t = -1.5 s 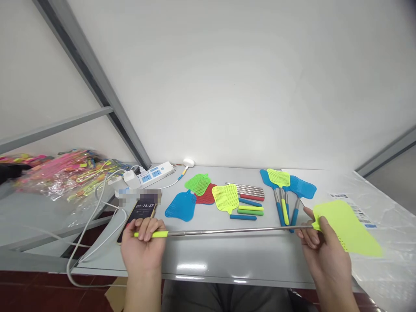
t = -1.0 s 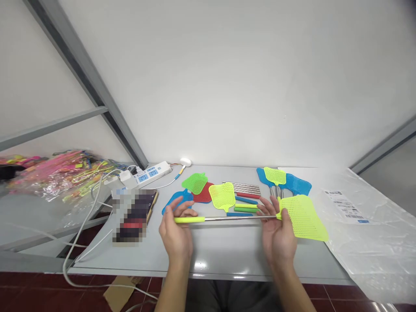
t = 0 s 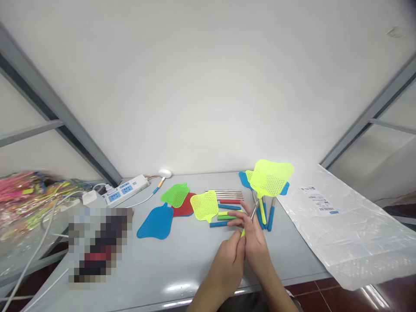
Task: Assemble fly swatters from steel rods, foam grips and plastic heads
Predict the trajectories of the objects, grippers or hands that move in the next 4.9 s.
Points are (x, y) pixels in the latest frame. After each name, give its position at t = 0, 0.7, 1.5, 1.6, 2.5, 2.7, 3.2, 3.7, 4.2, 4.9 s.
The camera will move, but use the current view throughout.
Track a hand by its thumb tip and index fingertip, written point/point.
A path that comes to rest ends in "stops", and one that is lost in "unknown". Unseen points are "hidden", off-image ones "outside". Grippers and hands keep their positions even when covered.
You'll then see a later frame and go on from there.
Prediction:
yellow fly swatter with steel shaft: (257, 203) (275, 195) (269, 198) stops
left hand: (243, 236)/(249, 247) (274, 229)/(268, 222) (267, 227)/(268, 215) (266, 226)/(267, 215) (265, 226)/(262, 212) (267, 225)/(262, 213) (268, 226)/(263, 212) (273, 227)/(264, 212) (265, 219)/(256, 206) (205, 205)/(200, 197)
right hand: (249, 215)/(241, 202) (273, 201)/(276, 215) (267, 203)/(274, 216) (268, 203)/(275, 216) (267, 201)/(273, 213) (268, 203)/(273, 213) (268, 208)/(272, 213) (267, 207)/(272, 212) (264, 206)/(272, 214) (235, 206)/(241, 211)

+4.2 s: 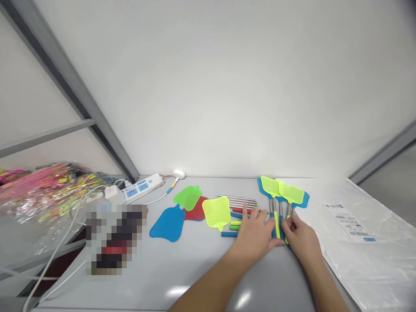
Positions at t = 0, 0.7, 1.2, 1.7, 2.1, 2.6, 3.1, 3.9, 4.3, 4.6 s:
telescopic steel rod: hidden hidden hidden hidden (252, 179) (242, 206) (234, 242) (239, 236) (236, 248) (231, 259)
left hand: (284, 235)/(273, 218) (217, 210)/(212, 201) (217, 208)/(212, 201) (216, 205)/(212, 199) (182, 190)/(182, 188) (176, 233)/(174, 221) (174, 244)/(171, 233) (175, 247)/(176, 236) (194, 194)/(191, 185) (200, 191)/(194, 186)
right hand: (282, 220)/(290, 230) (249, 215)/(255, 221) (236, 197)/(237, 194) unknown

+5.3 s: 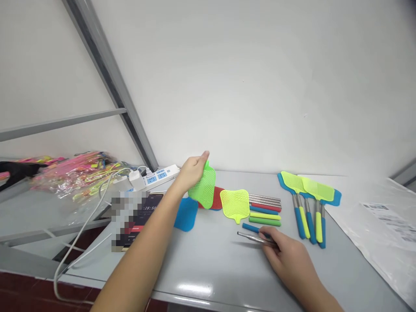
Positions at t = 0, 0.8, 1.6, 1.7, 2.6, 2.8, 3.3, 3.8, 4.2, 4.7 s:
telescopic steel rod: (259, 240) (278, 233) (285, 212) (287, 207) (284, 209) (300, 208) (303, 216) (291, 209) (285, 216) (282, 211)
green plastic swatter head: (203, 186) (219, 244) stops
green foam grip: (265, 221) (265, 221) (263, 209) (269, 204) (242, 211) (248, 224) (242, 220) (242, 218) stops
left hand: (210, 157)/(206, 173) (251, 232)/(243, 224) (255, 223)/(249, 219) (257, 221)/(250, 213) (249, 212)/(244, 216) (254, 227)/(248, 230) (249, 222)/(245, 225) (249, 220)/(244, 223) (250, 221)/(244, 224) (253, 220)/(244, 221)
right hand: (267, 242)/(260, 236) (277, 229)/(273, 228) (279, 217)/(276, 215) (275, 211)/(275, 211) (267, 203)/(257, 210) (286, 199)/(266, 211) (281, 201)/(271, 216) (268, 201)/(265, 203) (252, 220)/(259, 215) (282, 204)/(275, 207)

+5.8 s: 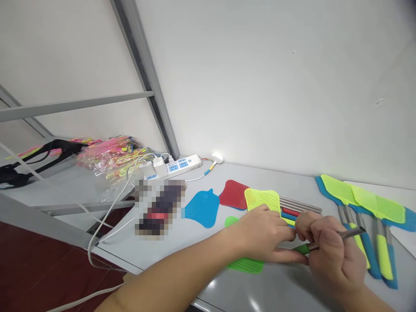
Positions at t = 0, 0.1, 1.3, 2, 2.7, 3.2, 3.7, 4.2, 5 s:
telescopic steel rod: (332, 240) (332, 239) (314, 240) (302, 227) (290, 239) (334, 226) (320, 222) (286, 225) (280, 226)
green plastic swatter head: (244, 250) (244, 250) (244, 250) (242, 254) (248, 255) (269, 197) (268, 192) (243, 173) (248, 173)
green foam grip: (291, 251) (292, 250) (295, 251) hidden hidden (324, 238) (314, 235) hidden hidden
left hand: (309, 268)/(287, 245) (308, 268)/(287, 245) (275, 208)/(259, 217) (267, 265)/(264, 241) (276, 250)/(276, 227) (248, 179)/(274, 190) (276, 195)/(281, 195) (258, 180)/(258, 186) (270, 190)/(266, 200)
right hand: (320, 230)/(315, 245) (321, 230)/(316, 246) (301, 233)/(300, 244) (287, 224)/(288, 237) (273, 237)/(277, 241) (301, 216)/(311, 225) (289, 216)/(294, 225) (274, 221)/(273, 233) (270, 223)/(268, 235)

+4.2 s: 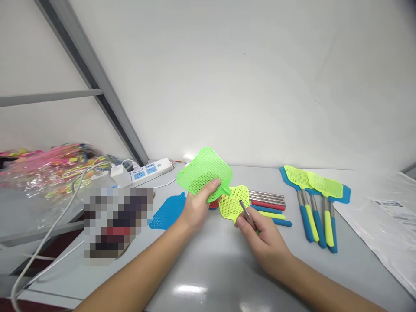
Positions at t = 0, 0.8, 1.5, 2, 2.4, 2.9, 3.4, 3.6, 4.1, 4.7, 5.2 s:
telescopic steel rod: (250, 219) (245, 222) (247, 224) (237, 213) (236, 216) (244, 210) (243, 214) (237, 218) (242, 233) (239, 222) (227, 211)
green plastic swatter head: (205, 175) (211, 174) (213, 170) (198, 169) (200, 169) (211, 158) (202, 163) (190, 171) (220, 177) (208, 172) (172, 163)
green foam grip: hidden hidden (270, 260) (264, 246) (260, 236) (256, 227) (256, 241) (256, 247) (255, 266) (264, 261) (275, 257)
left hand: (219, 180)/(220, 186) (230, 188)/(230, 199) (227, 182)/(234, 195) (215, 176)/(230, 195) (213, 177)/(227, 197) (207, 164)/(215, 170) (223, 178)/(228, 176) (210, 208)/(226, 202) (234, 205)/(245, 224) (223, 188)/(230, 199) (193, 173)/(200, 181)
right hand: (238, 218)/(239, 230) (236, 221)/(235, 233) (238, 219)/(232, 233) (236, 217)/(241, 233) (235, 213)/(238, 235) (241, 218)/(236, 218) (242, 224)/(234, 224) (239, 222)/(231, 223) (235, 217)/(240, 252) (234, 214)/(238, 236) (234, 221)/(250, 241)

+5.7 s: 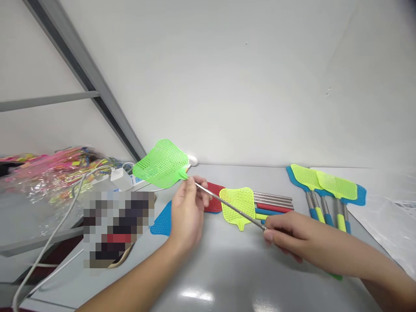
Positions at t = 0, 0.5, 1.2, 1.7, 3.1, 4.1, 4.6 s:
telescopic steel rod: (250, 218) (247, 215) (241, 219) (243, 224) (222, 245) (219, 186) (217, 187)
green plastic swatter head: (162, 164) (151, 174) (88, 194) (72, 203) hidden (36, 99) (86, 143)
green foam grip: (328, 271) hidden hidden hidden hidden outside (373, 239)
left hand: (192, 178)/(202, 184) (217, 196)/(230, 204) (234, 211)/(249, 220) (224, 208)/(218, 234) (176, 219)/(195, 262) (229, 177)/(224, 203) (223, 178)/(224, 197)
right hand: (265, 232)/(280, 252) (254, 221)/(256, 235) (253, 227)/(257, 230) (259, 232)/(264, 237) (332, 277)/(345, 285) (331, 246)/(348, 260) (335, 230)/(337, 224)

